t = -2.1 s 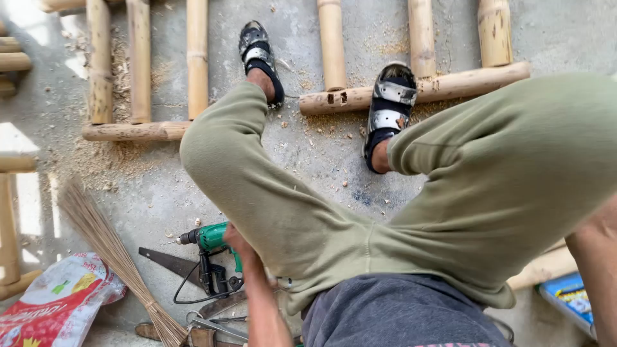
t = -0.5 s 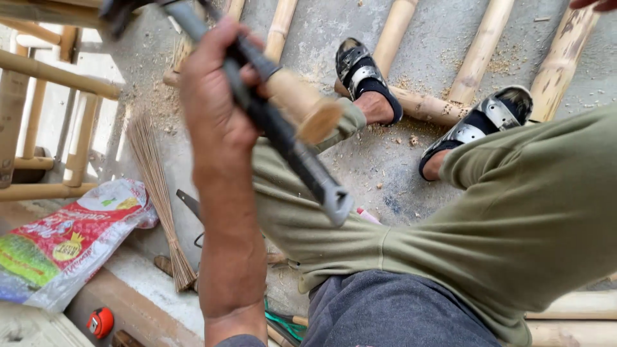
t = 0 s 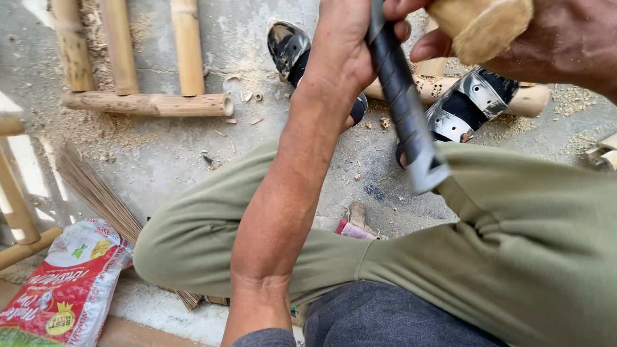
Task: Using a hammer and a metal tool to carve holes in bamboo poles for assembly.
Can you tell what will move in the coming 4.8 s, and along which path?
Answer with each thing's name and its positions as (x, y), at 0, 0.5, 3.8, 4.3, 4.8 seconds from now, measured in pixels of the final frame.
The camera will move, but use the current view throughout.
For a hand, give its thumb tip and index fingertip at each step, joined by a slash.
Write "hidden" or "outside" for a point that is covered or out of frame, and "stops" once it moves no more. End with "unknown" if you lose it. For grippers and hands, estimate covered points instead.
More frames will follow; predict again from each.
claw hammer with grey and black handle: (386, 48) (359, 90) (352, 110) (369, 139) (367, 104)
chisel with wooden handle: (388, 105) outside (480, 38) hidden hidden
left hand: outside (381, 67)/(373, 81) (370, 108)/(372, 113) (395, 123)/(384, 132) (385, 100)/(379, 102)

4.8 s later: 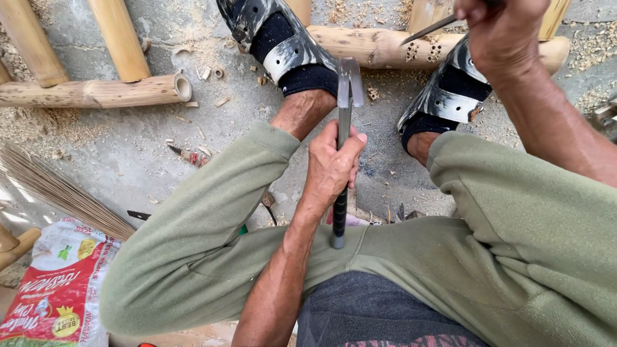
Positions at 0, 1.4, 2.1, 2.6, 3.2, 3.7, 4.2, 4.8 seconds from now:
claw hammer with grey and black handle: (343, 145) (344, 144) (435, 67) (377, 93) (336, 130) (337, 129) (356, 115) (378, 114)
chisel with wooden handle: hidden (477, 13) (482, 2) outside (471, 28) (473, 23) (459, 29) hidden
left hand: (362, 139)/(357, 136) (363, 132)/(358, 138) (466, 74)/(417, 75) (388, 103)/(368, 120) (340, 125)/(345, 147) (341, 125)/(343, 149) (360, 122)/(359, 132) (411, 118)/(377, 121)

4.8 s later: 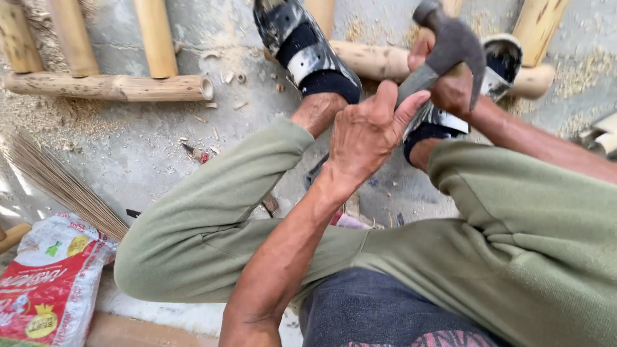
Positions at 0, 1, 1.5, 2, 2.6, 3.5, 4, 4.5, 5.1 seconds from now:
claw hammer with grey and black handle: (400, 96) (351, 122) (362, 117) (456, 103) (406, 84) (347, 121) (352, 120) (356, 121) (497, 49)
chisel with wooden handle: hidden (471, 40) (466, 52) (450, 57) (466, 41) (493, 15) (496, 27) stops
left hand: (431, 99)/(397, 106) (355, 120)/(356, 144) (367, 122)/(365, 138) (457, 111)/(417, 112) (418, 98)/(388, 106) (353, 118)/(349, 141) (357, 119)/(355, 142) (362, 119)/(356, 142) (532, 62)/(491, 37)
right hand: (411, 49)/(422, 57) (450, 33)/(459, 48) (443, 42)/(451, 56) (423, 65)/(435, 77) (422, 47)/(427, 47) outside/(504, 6) (490, 9)/(487, 29) (485, 11)/(481, 31) (467, 24)/(468, 37)

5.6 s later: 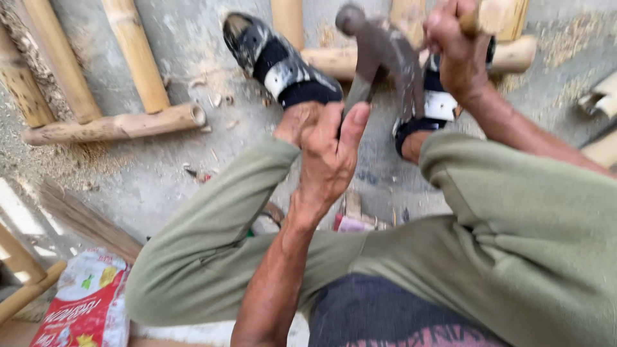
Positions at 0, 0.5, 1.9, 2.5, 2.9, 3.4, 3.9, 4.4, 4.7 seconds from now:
claw hammer with grey and black handle: (355, 101) (362, 99) (418, 74) (348, 126) (352, 118) (363, 104) (416, 83) (362, 125) (363, 130)
chisel with wooden handle: (465, 26) (464, 37) hidden (434, 41) (457, 32) (453, 32) (452, 30) (452, 28) (472, 28)
left hand: (367, 111)/(361, 121) (369, 110)/(364, 120) (435, 87)/(398, 100) (351, 118)/(356, 144) (356, 120)/(358, 145) (368, 108)/(360, 135) (418, 98)/(393, 104) (368, 128)/(359, 146) (367, 137)/(356, 156)
right hand: (427, 25)/(437, 38) (438, 30)/(443, 48) (404, 58)/(409, 57) (439, 16)/(436, 34) (463, 6)/(460, 26) (436, 22)/(434, 45) (420, 41)/(415, 48) outside/(462, 14) (477, 6)/(475, 18)

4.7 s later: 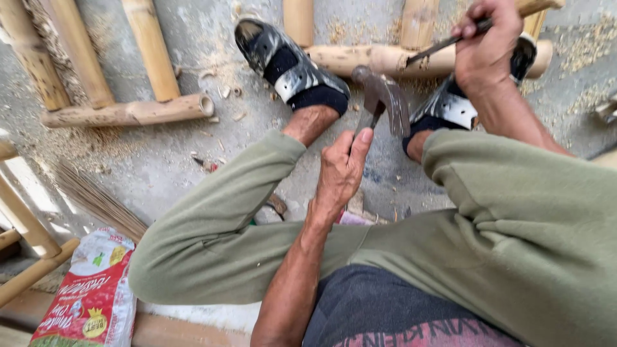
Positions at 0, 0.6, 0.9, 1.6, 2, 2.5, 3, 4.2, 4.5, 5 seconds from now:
claw hammer with grey and black handle: (364, 130) (354, 135) (351, 129) (367, 93) (391, 72) (369, 87) (374, 78) (359, 96) (361, 94) (368, 94)
chisel with wooden handle: (482, 26) (450, 33) (420, 42) hidden hidden hidden hidden (431, 23) (428, 30) (435, 33)
left hand: (367, 138)/(356, 156) (357, 134)/(362, 155) (355, 131)/(357, 154) (367, 104)/(369, 114) (397, 87)/(383, 99) (370, 101)/(367, 121) (376, 98)/(373, 108) (363, 100)/(356, 121) (364, 106)/(360, 127) (369, 112)/(365, 128)
right hand: (487, 3)/(485, 16) outside/(489, 4) (427, 11)/(423, 34) (402, 44)/(402, 52) (388, 56)/(408, 64) (386, 39)/(383, 36) (398, 41)/(400, 49) (400, 18)/(402, 37) (397, 26)/(410, 48) (400, 53)/(403, 45)

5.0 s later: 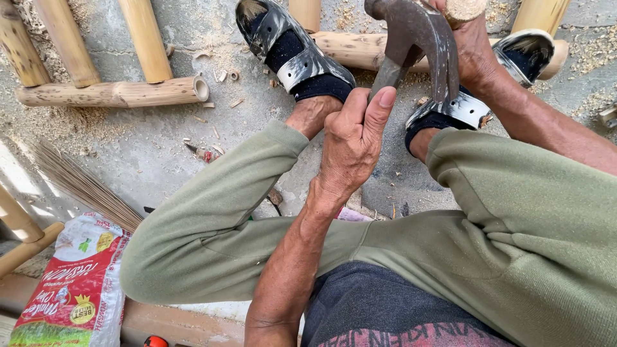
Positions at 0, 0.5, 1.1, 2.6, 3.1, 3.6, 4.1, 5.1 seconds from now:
claw hammer with grey and black handle: (386, 79) (403, 93) (407, 101) (342, 148) (350, 154) (411, 113) (436, 123) (372, 97)
chisel with wooden handle: (458, 13) hidden hidden (492, 26) (489, 31) (475, 52) (445, 68) (467, 35)
left hand: (387, 99)/(378, 116) (409, 104)/(385, 111) (413, 111)/(388, 125) (381, 142)/(374, 154) (382, 142)/(375, 164) (432, 124)/(400, 124) (459, 124)/(415, 119) (378, 100)/(366, 121)
right hand: (418, 34)/(420, 25) (412, 40)/(406, 24) (391, 58)/(409, 54) (480, 10)/(487, 42) (474, 18)/(480, 45) (455, 30)/(451, 52) (412, 61)/(419, 70) (450, 13)/(456, 44)

